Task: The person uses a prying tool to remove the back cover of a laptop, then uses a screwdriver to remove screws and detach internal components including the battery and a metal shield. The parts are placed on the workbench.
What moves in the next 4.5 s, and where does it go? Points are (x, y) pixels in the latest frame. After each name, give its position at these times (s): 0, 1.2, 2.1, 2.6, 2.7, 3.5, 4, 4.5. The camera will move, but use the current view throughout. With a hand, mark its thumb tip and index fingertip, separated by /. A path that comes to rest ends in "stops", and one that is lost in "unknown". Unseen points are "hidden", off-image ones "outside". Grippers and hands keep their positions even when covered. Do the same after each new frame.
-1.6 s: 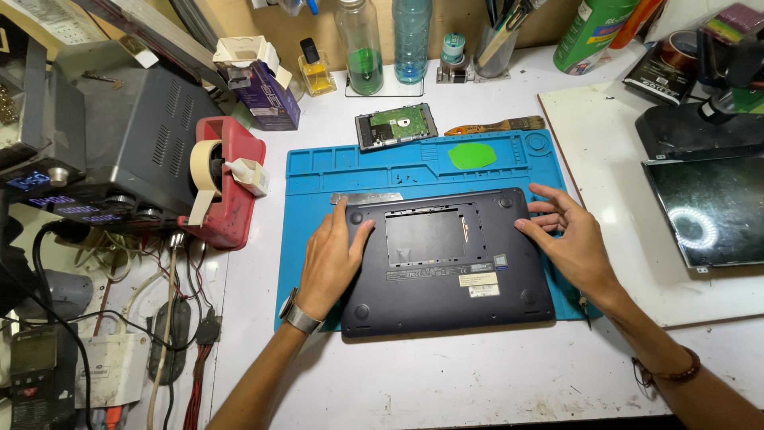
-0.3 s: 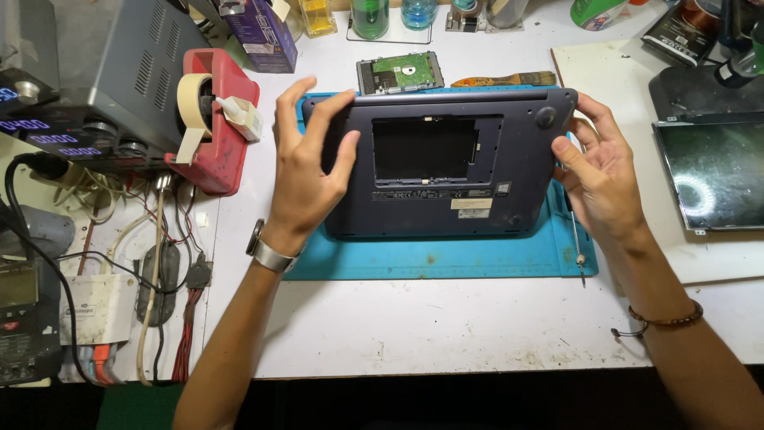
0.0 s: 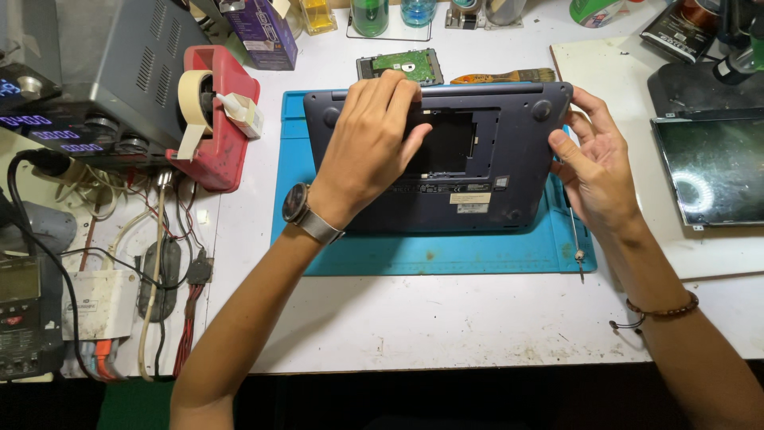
dark blue laptop back cover: (437, 170) (443, 188) (492, 239) (468, 231) (464, 229) (426, 215) (440, 192) (442, 184)
dark laptop body: (437, 158) (443, 169) (453, 229) (460, 253) (460, 249) (442, 189) (451, 161) (451, 156)
flat metal prying tool: (365, 143) (365, 143) (365, 143) (362, 145) (363, 148) (634, 89) outside (751, 164)
left hand: (426, 125)/(419, 99) (456, 151)/(421, 136) (453, 235)/(463, 240) (463, 286)/(467, 287) (466, 271)/(469, 273) (552, 201)/(568, 191) (556, 167)/(568, 155) (557, 158)/(562, 145)
right hand: (551, 134)/(562, 89) (560, 154)/(608, 104) (586, 57)/(579, 66) (389, 162)/(388, 148) (383, 163)/(386, 147) (625, 91)/(628, 93) (737, 129)/(749, 118) (648, 149)/(663, 153)

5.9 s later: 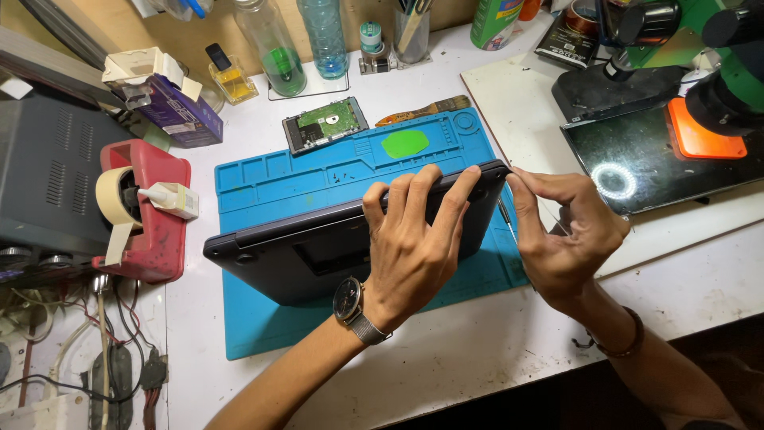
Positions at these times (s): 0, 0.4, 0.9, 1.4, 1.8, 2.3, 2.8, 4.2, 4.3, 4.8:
dark blue laptop back cover: (356, 251) (356, 253) (354, 252) (357, 254) (355, 253) (360, 254) (347, 259) (377, 251) (373, 254) (359, 259)
flat metal prying tool: (563, 198) (588, 158) (576, 173) (574, 120) (543, 173) (490, 119) (487, 113) (365, 198) (371, 194) (387, 187)
left hand: (460, 194)/(470, 167) (457, 197)/(468, 169) (452, 198)/(461, 188) (462, 200)/(459, 191) (464, 198)/(458, 187) (468, 199)/(460, 189) (444, 213)/(427, 191) (491, 208)/(500, 183) (480, 212)/(490, 184) (307, 246)/(279, 238)
right hand: (515, 173)/(526, 177) (525, 163)/(532, 157) (516, 166)/(525, 163) (520, 157)/(522, 146) (496, 171)/(498, 164) (491, 166)/(480, 152) (484, 168)/(477, 157) (395, 213)/(386, 202) stops

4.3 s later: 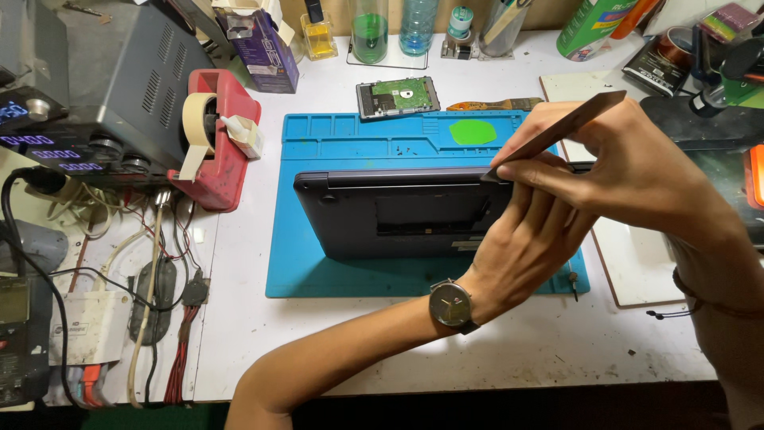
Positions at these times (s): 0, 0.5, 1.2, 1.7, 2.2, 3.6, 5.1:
flat metal prying tool: (555, 134) (556, 136) (529, 165) (561, 137) (571, 170) (633, 247) (633, 146)
left hand: (564, 206)/(588, 179) (395, 198)/(375, 184) (386, 195)/(386, 195) (391, 207)/(385, 202) (388, 207)/(383, 203) (390, 202)/(385, 199) (447, 188)/(454, 183)
right hand: (501, 181)/(494, 169) (501, 181)/(494, 168) (492, 188)/(489, 179) (511, 189)/(503, 177) (541, 188)/(534, 182) (594, 223)/(591, 227) (593, 145)/(596, 145)

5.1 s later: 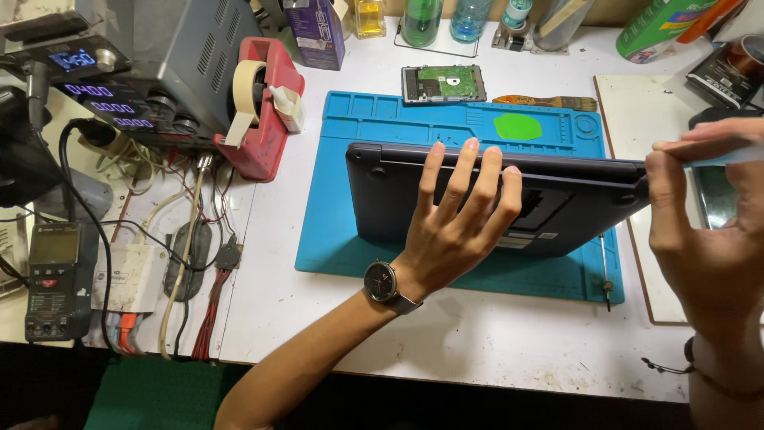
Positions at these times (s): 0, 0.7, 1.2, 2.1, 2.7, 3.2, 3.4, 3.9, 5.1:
dark blue laptop back cover: (495, 209) (477, 209) (482, 210) (480, 209) (469, 214) (474, 215) (474, 216) (472, 216) (490, 209)
dark laptop body: (501, 173) (479, 174) (484, 176) (476, 176) (454, 160) (484, 164) (477, 157) (464, 157) (490, 183)
flat metal prying tool: (716, 152) (575, 121) (513, 120) (515, 110) (480, 196) (469, 116) (451, 109) (423, 109) hidden
left hand: (502, 178)/(512, 173) (429, 171)/(422, 162) (433, 173)/(414, 158) (433, 176)/(412, 161) (430, 179)/(411, 163) (426, 181)/(360, 150) (422, 185)/(350, 142) (424, 182)/(354, 140) (422, 170)/(371, 132)
right hand: (669, 148)/(673, 147) (504, 161)/(509, 141) (453, 147)/(451, 146) (453, 150)/(453, 146) (461, 174)/(449, 166) (421, 149)/(421, 145) (403, 150)/(407, 144) (400, 151)/(399, 140) (619, 200)/(628, 196)

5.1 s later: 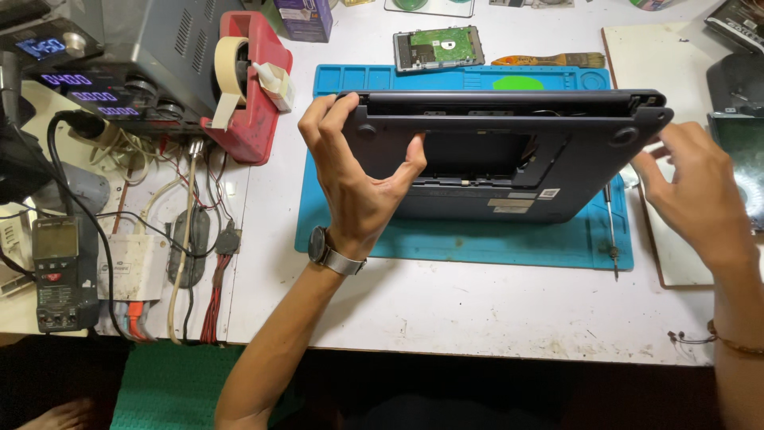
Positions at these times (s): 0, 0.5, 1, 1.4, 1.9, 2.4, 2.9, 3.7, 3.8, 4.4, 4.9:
dark blue laptop back cover: (487, 173) (480, 150) (475, 172) (473, 178) (472, 181) (475, 181) (476, 181) (476, 180) (483, 178) (477, 140) (485, 105)
dark laptop body: (487, 146) (480, 133) (472, 160) (468, 172) stops
left hand: (414, 136)/(356, 98) (419, 93)/(374, 65) (420, 118)/(381, 106) (418, 123)/(381, 112) (419, 125)/(381, 107) (417, 121)/(379, 105) (421, 121)/(379, 108) (419, 121)/(380, 108) (420, 122)/(383, 114) (366, 77)/(364, 65) (348, 87)/(351, 65)
right hand: (628, 158)/(638, 153) (584, 146)/(608, 109) (573, 157)/(579, 133) (603, 141)/(578, 142) (580, 157)/(573, 150) (580, 157)/(572, 153) (587, 157)/(569, 158) (584, 185)/(589, 160) (587, 185)/(597, 157) (601, 136)/(591, 115) (624, 93)/(600, 79)

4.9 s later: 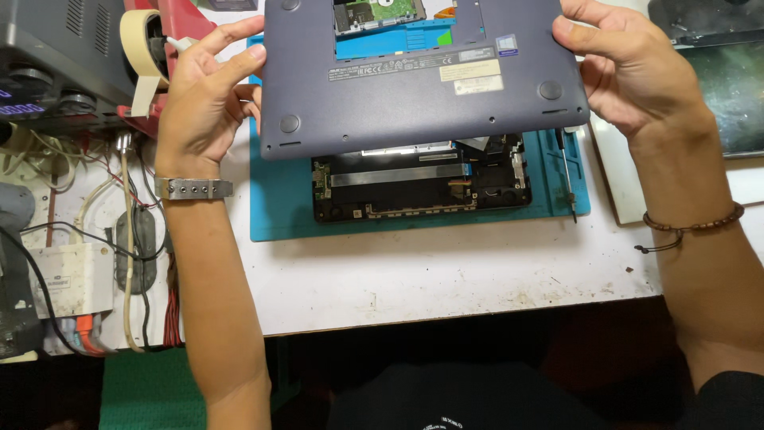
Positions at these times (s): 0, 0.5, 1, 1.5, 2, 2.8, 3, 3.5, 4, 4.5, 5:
dark blue laptop back cover: (418, 57) (419, 65) (420, 80) (420, 90) (425, 106) (444, 123) (434, 138) (417, 134) (413, 131) (420, 136) (409, 87)
left hand: (265, 51)/(269, 27) (272, 56)/(275, 28) (284, 67)/(281, 42) (288, 74)/(286, 52) (301, 80)/(291, 69) (335, 105)/(341, 77) (336, 119)/(342, 97) (326, 115)/(329, 104) (311, 102)/(320, 97) (323, 111)/(327, 113) (286, 89)/(295, 93)
right hand: (556, 28)/(533, 17) (549, 42)/(529, 27) (547, 62)/(538, 44) (542, 75)/(524, 61) (541, 92)/(536, 68) (572, 80)/(562, 91) (543, 105)/(537, 124) (515, 119)/(519, 93) (532, 99)/(523, 87) (540, 102)/(526, 96) (530, 94)/(518, 80)

